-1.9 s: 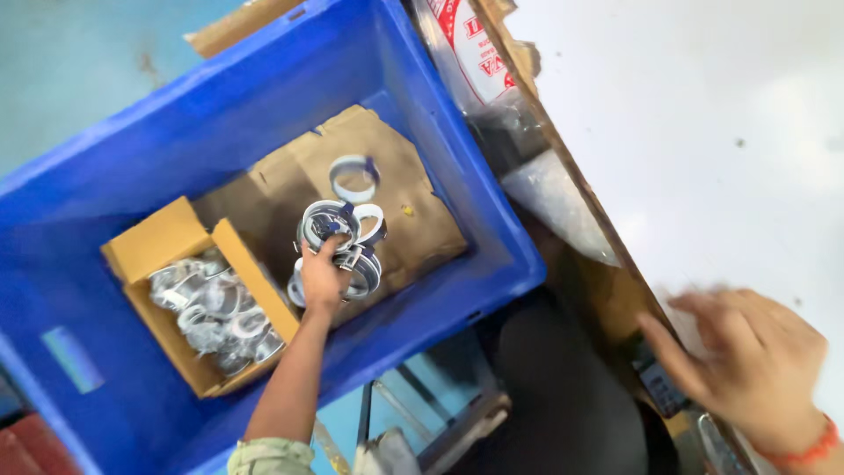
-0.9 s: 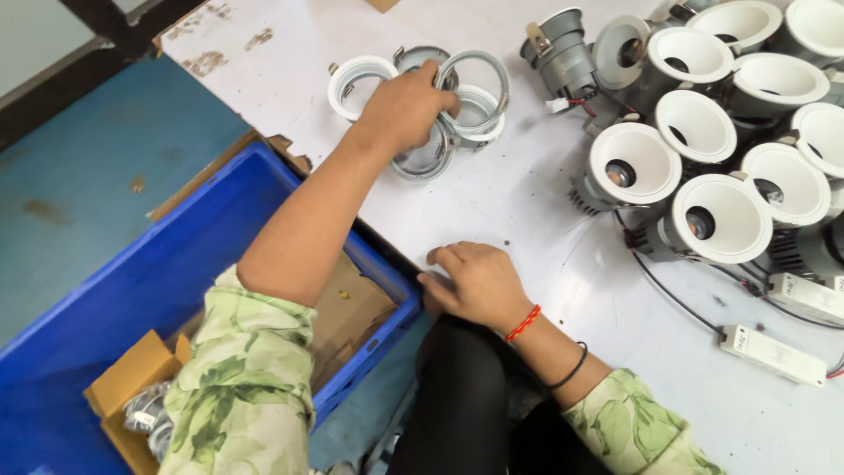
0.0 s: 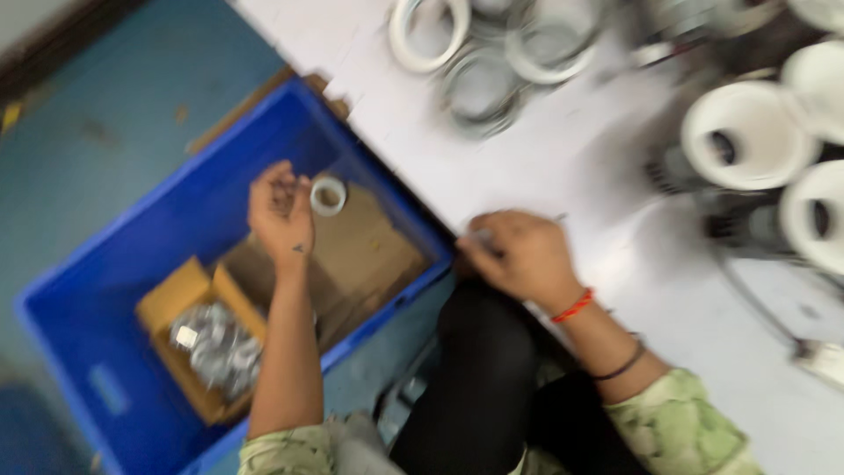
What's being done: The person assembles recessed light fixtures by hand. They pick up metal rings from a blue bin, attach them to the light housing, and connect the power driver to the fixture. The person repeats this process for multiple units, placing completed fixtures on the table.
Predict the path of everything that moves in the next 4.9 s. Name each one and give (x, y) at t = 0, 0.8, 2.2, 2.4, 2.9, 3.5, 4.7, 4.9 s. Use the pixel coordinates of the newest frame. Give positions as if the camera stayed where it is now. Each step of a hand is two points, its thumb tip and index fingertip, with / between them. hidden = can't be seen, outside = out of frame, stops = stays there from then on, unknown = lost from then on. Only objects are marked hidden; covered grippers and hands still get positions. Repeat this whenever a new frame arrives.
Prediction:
white and grey trim ring: hidden (311, 365) (360, 293) (405, 331) (625, 438) (463, 265) (512, 175) (499, 175)
white and grey trim ring: (327, 195) (327, 195) (373, 295) (427, 344) outside (493, 316) (522, 311) (522, 311)
left hand: (305, 172)/(285, 157) (333, 354)/(329, 349) (377, 302)/(370, 267) (425, 354)/(417, 298) outside/(680, 376) (476, 294)/(518, 258) (480, 188)/(503, 186) (474, 178)/(489, 181)
right hand: (462, 240)/(476, 229) (600, 400)/(617, 378) (474, 288)/(490, 274) (470, 351)/(503, 266) outside/(713, 424) (557, 423)/(593, 399) (598, 370)/(618, 359) (597, 364)/(615, 352)

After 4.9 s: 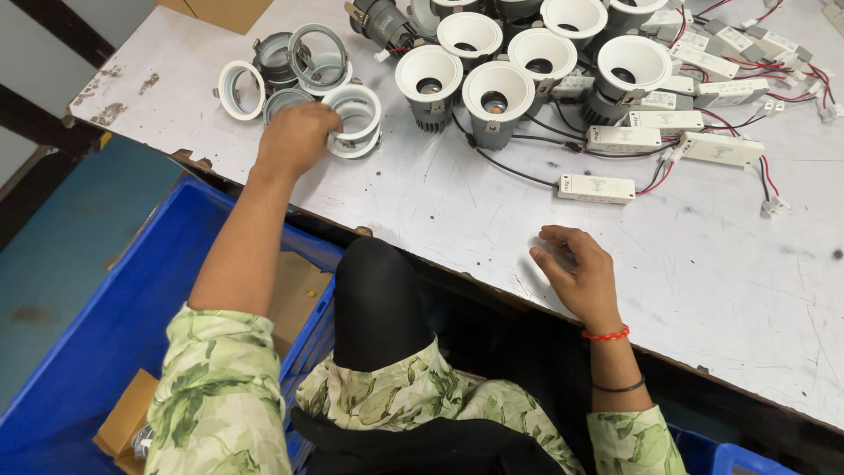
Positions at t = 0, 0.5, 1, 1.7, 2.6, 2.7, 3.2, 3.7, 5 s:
white and grey trim ring: (351, 112) (339, 136) (341, 143) (345, 174) (282, 219) (280, 212) (300, 161) (293, 166) (293, 166)
left hand: (331, 126)/(345, 122) (315, 150)/(329, 144) (319, 156)/(332, 143) (333, 122)/(339, 120) (315, 194)/(266, 174) (307, 186)/(262, 169) (339, 154)/(278, 125) (355, 186)/(341, 183) (408, 186)/(409, 178)
right hand: (536, 252)/(546, 232) (527, 266)/(537, 246) (528, 272)/(538, 253) (529, 283)/(539, 263) (478, 286)/(488, 268) (473, 283)/(483, 266) (505, 257)/(510, 248) (541, 331)/(546, 328) (634, 353)/(592, 323)

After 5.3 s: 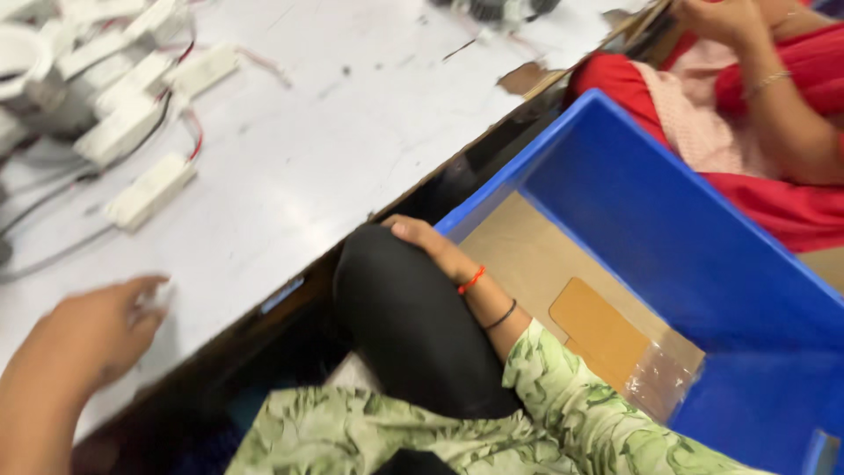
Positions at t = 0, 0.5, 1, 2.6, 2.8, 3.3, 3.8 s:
grey light housing with white reflector: hidden (475, 0) (475, 0) (475, 0) (475, 0) (471, 17) (417, 71)
white power driver with cable: hidden hidden outside outside outside outside (417, 15)
left hand: (163, 314)/(164, 277) (74, 352)/(41, 346) (107, 332)/outside (53, 345)/outside (94, 393)/outside unknown
right hand: (399, 232)/(382, 240) (347, 207)/(344, 210) (225, 247)/(194, 148) (343, 128)/(355, 66) (429, 22)/outside (458, 5)/(462, 4) (403, 74)/(407, 73)

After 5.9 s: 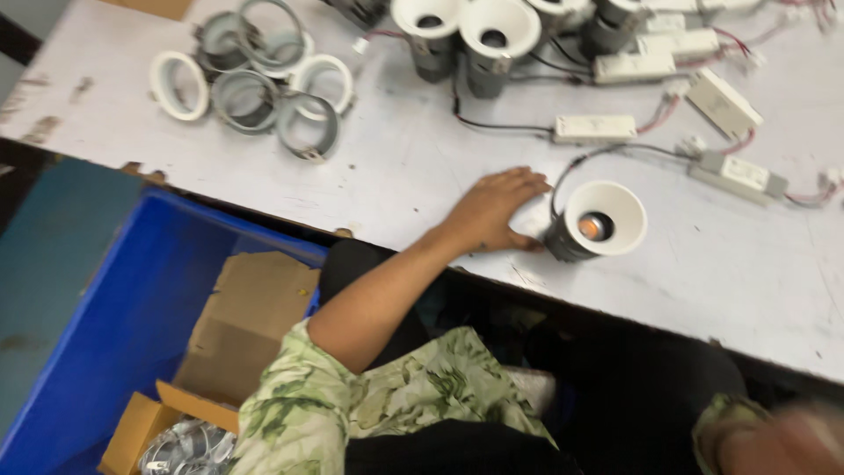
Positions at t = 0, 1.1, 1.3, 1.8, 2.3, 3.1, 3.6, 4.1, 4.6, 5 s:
white and grey trim ring: (307, 127) (297, 151) (308, 129) (516, 241) (532, 236) (551, 260) (534, 264) (525, 293) (509, 300) (494, 293)
grey light housing with white reflector: (593, 222) (816, 321) outside (756, 362) stops
white power driver with cable: (738, 175) (738, 175) (738, 175) outside outside (586, 295) (554, 291) (509, 321) (473, 310) (446, 303)
left hand: (540, 252)/(548, 185) (312, 156)/(284, 114) (322, 133)/(286, 97) (503, 186)/(525, 192) (537, 216)/(522, 195) (519, 256)/(531, 215) (518, 303)/(523, 221) (501, 314)/(529, 254) (462, 306)/(492, 278) (436, 298)/(459, 279)
right hand: outside/(743, 435) (788, 341)/(815, 267) outside (794, 174)/(828, 183) outside/(779, 257) (582, 289)/(576, 256) (589, 307)/(580, 260) (510, 344)/(536, 260) (499, 339)/(512, 271) (482, 334)/(494, 270)

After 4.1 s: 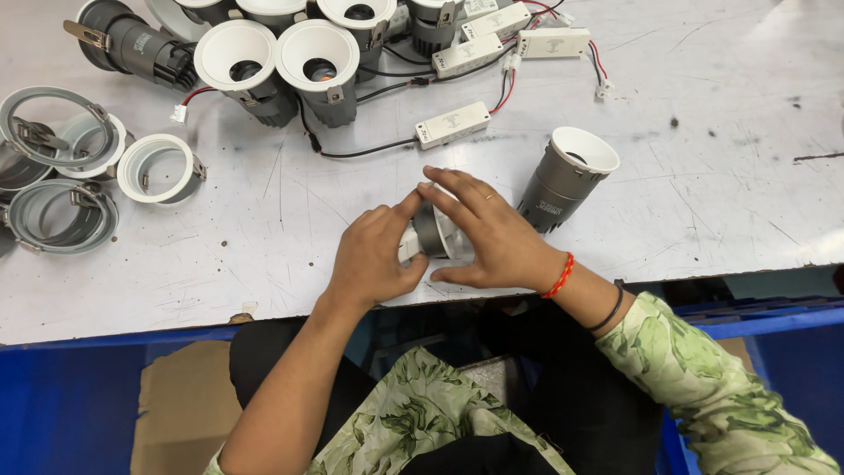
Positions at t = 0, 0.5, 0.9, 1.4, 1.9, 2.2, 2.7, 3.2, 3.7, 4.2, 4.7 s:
white and grey trim ring: (435, 228) (424, 242) (409, 241) (418, 234) (420, 241) (438, 243) (477, 242) (472, 273) (456, 253) (444, 234) (443, 232)
grey light housing with white reflector: (567, 178) (567, 178) (567, 178) (567, 178) (505, 231) (512, 228) (467, 314) (431, 279) (425, 253) (407, 238) (404, 236)
white power driver with cable: (409, 243) (373, 250) (350, 259) (287, 227) (261, 214) stops
left hand: (420, 257)/(420, 186) (379, 264)/(396, 224) (353, 269)/(367, 239) (286, 240)/(271, 208) (401, 287)/(394, 190) (451, 278)/(434, 205) (500, 293)/(455, 194) (503, 311)/(464, 203) (475, 314)/(449, 184) (476, 268)/(394, 164) (479, 259)/(389, 155)
right hand: (436, 278)/(422, 184) (426, 281)/(409, 207) (409, 283)/(392, 213) (409, 270)/(409, 201) (517, 190)/(562, 134) (503, 223)/(551, 163) (468, 315)/(562, 245) (483, 339)/(517, 218) (478, 316)/(467, 234) (459, 285)/(470, 221) (456, 288)/(447, 243)

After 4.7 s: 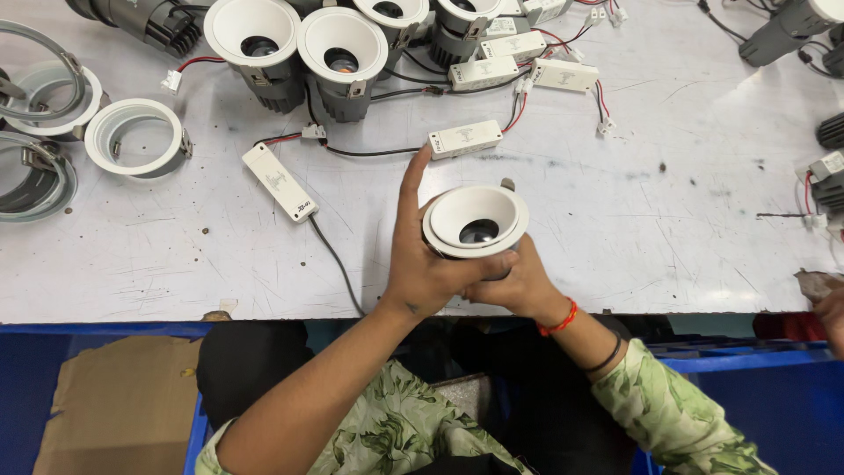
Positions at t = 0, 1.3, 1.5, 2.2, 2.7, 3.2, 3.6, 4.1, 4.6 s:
white and grey trim ring: (473, 231) (461, 211) (456, 220) (462, 219) (376, 212) (329, 179) (224, 148) (375, 171) (420, 112)
grey light housing with white reflector: (476, 224) (459, 214) (455, 224) (458, 224) (374, 227) (358, 199) (272, 166) (372, 177) (417, 118)
white power driver with cable: (280, 182) (280, 182) (280, 182) (280, 182) (280, 182) (280, 182) (446, 173) (601, 164) (616, 154)
left hand: (509, 260)/(425, 149) (509, 241)/(421, 144) (496, 252)/(448, 170) (497, 248)/(424, 144) (428, 247)/(369, 145) (337, 220)/(293, 119) (242, 174)/(185, 99) (421, 197)/(361, 136) (446, 150)/(404, 90)
right hand: (466, 288)/(459, 244) (448, 262)/(476, 198) (453, 297)/(445, 220) (442, 287)/(437, 241) (402, 304)/(419, 229) (486, 228)/(490, 218) (548, 189)/(552, 170) (525, 176)/(526, 160) (509, 181)/(525, 142)

